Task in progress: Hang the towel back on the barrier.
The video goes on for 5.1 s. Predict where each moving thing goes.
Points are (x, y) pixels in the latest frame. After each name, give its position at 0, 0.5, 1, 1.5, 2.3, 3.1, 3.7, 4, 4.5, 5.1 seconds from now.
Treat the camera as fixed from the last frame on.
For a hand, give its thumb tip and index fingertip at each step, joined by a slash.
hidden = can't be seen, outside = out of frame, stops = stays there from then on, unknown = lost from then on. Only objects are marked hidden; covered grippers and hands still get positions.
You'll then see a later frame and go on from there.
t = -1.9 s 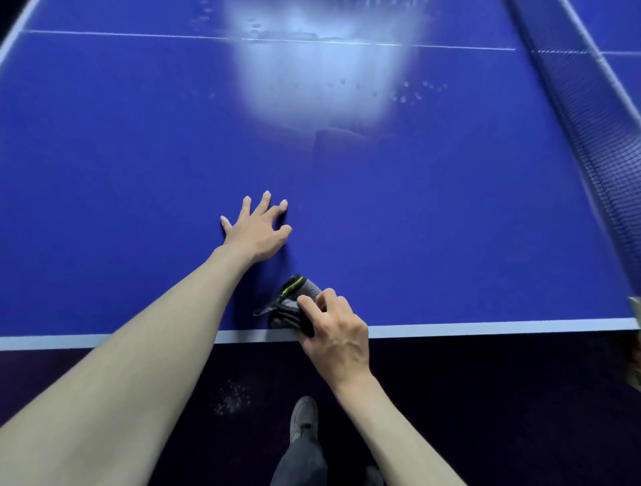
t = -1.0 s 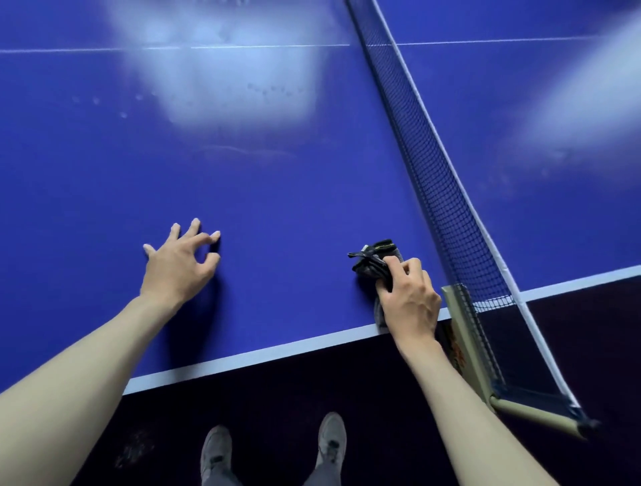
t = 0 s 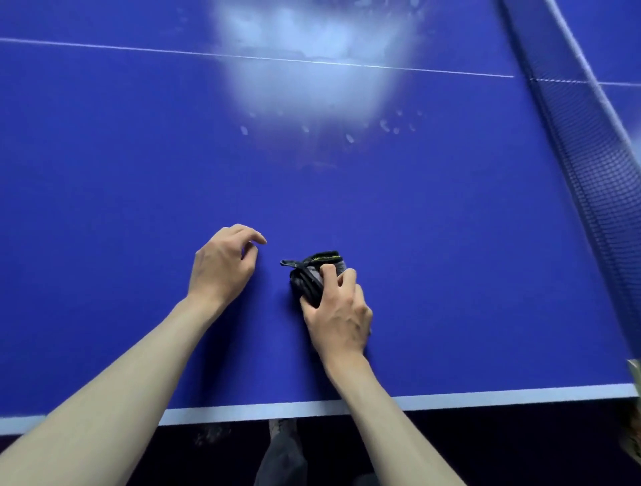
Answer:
gray and green towel: (317, 277) (289, 260) (481, 253) (579, 249) (362, 208) (348, 184) (521, 170) (548, 159) (464, 136) (250, 114)
left hand: (246, 248)/(261, 245) (254, 220)/(267, 219) (397, 216)/(409, 213) (423, 220)/(430, 209) (264, 214)/(270, 207) (279, 193)/(286, 184) (397, 167)/(398, 152) (403, 167)/(400, 157) (380, 170)/(385, 157) (221, 157)/(226, 156)
right hand: (301, 296)/(325, 281) (298, 298)/(296, 269) (478, 265)/(492, 251) (573, 261)/(589, 248) (354, 220)/(373, 212) (348, 196)/(357, 186) (522, 180)/(532, 171) (544, 170)/(558, 162) (460, 146)/(475, 140) (247, 126)/(263, 119)

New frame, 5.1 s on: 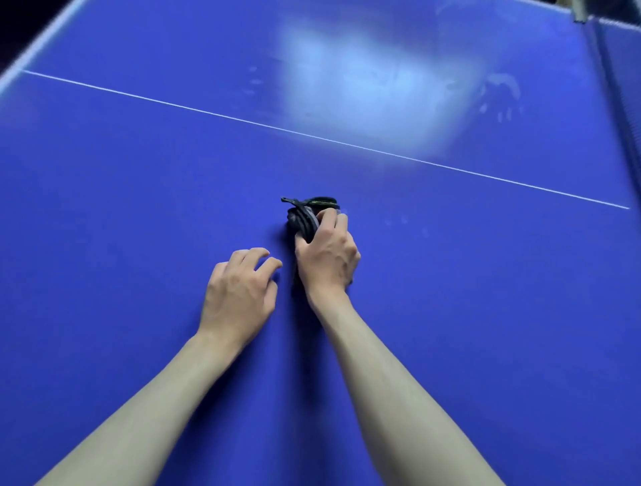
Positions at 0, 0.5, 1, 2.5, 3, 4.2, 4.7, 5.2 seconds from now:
gray and green towel: (309, 217) (361, 203) (570, 240) (326, 161) (422, 195) (284, 413) outside hidden
left hand: (265, 280)/(272, 270) (291, 269)/(299, 261) (445, 243)/(455, 232) (261, 218)/(275, 208) (265, 234)/(279, 227) (197, 429)/(224, 420) outside unknown
right hand: (302, 231)/(323, 225) (362, 216)/(373, 199) (570, 253)/(586, 243) (325, 180)/(335, 162) (431, 212)/(437, 193) (302, 442)/(288, 418) outside unknown

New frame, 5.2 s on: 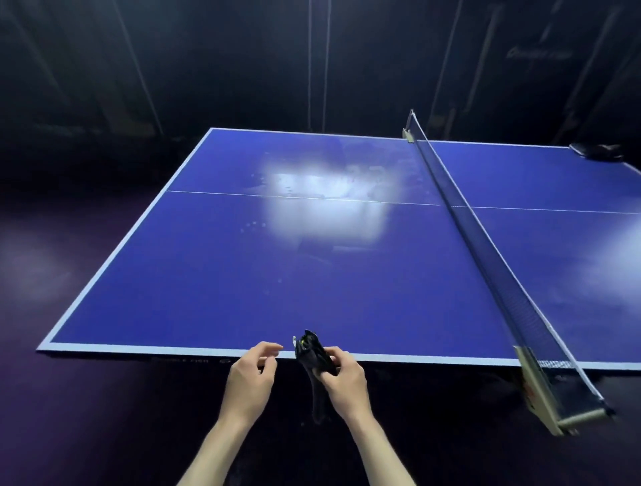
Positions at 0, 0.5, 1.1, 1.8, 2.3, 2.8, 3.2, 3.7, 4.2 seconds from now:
gray and green towel: (314, 361) (225, 376) (170, 379) (350, 396) (612, 462) outside outside outside outside
left hand: (273, 358)/(285, 351) (224, 367)/(222, 364) (167, 356)/(169, 357) (292, 345)/(295, 343) (635, 419)/(633, 421) outside outside outside outside
right hand: (314, 368)/(315, 357) (207, 397)/(226, 380) (168, 382)/(177, 372) (363, 373)/(359, 374) (617, 440)/(618, 440) outside outside outside outside

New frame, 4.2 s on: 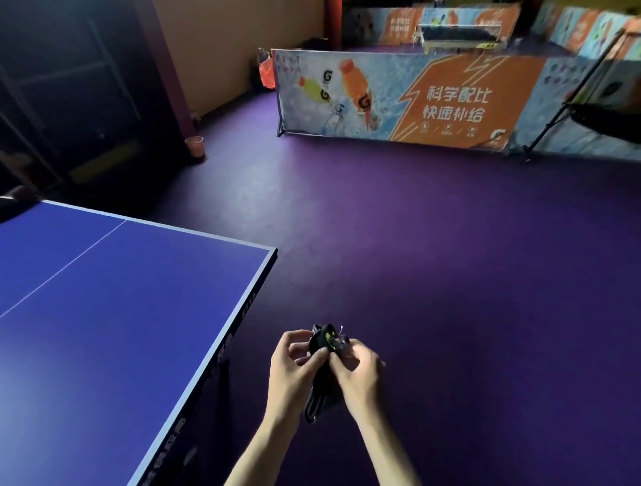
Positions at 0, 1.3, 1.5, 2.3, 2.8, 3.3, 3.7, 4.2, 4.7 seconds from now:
gray and green towel: (324, 373) (363, 168) (363, 148) (379, 107) (381, 90) (387, 81) (390, 68) (395, 56) (400, 41)
left hand: (326, 351)/(317, 340) (339, 157)/(336, 150) (340, 136)/(341, 132) (359, 112)/(360, 109) (366, 87)/(365, 84) (370, 81)/(372, 78) (377, 70)/(376, 68) (380, 55)/(382, 52) (390, 33)/(391, 32)
right hand: (328, 355)/(332, 353) (393, 174)/(388, 164) (388, 156)/(384, 150) (398, 106)/(400, 102) (399, 91)/(399, 87) (402, 81)/(402, 77) (404, 68)/(405, 66) (411, 58)/(412, 55) (412, 48)/(412, 46)

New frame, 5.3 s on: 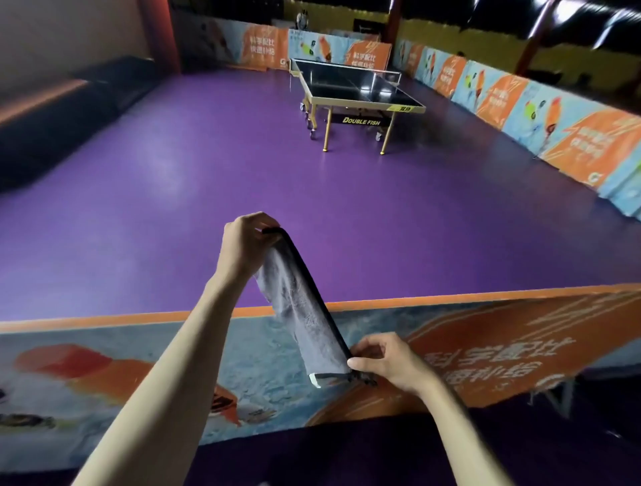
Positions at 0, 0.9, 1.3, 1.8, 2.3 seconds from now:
gray and green towel: (304, 311) (345, 306) (341, 309) (343, 312) (350, 310)
left hand: (278, 237)/(280, 232) (344, 255)/(352, 251) (340, 275)/(343, 260) (321, 311)/(317, 302) (333, 296)/(330, 295)
right hand: (348, 364)/(352, 356) (384, 350)/(389, 345) (383, 307)/(382, 304) (364, 306)/(360, 299) (373, 300)/(370, 299)

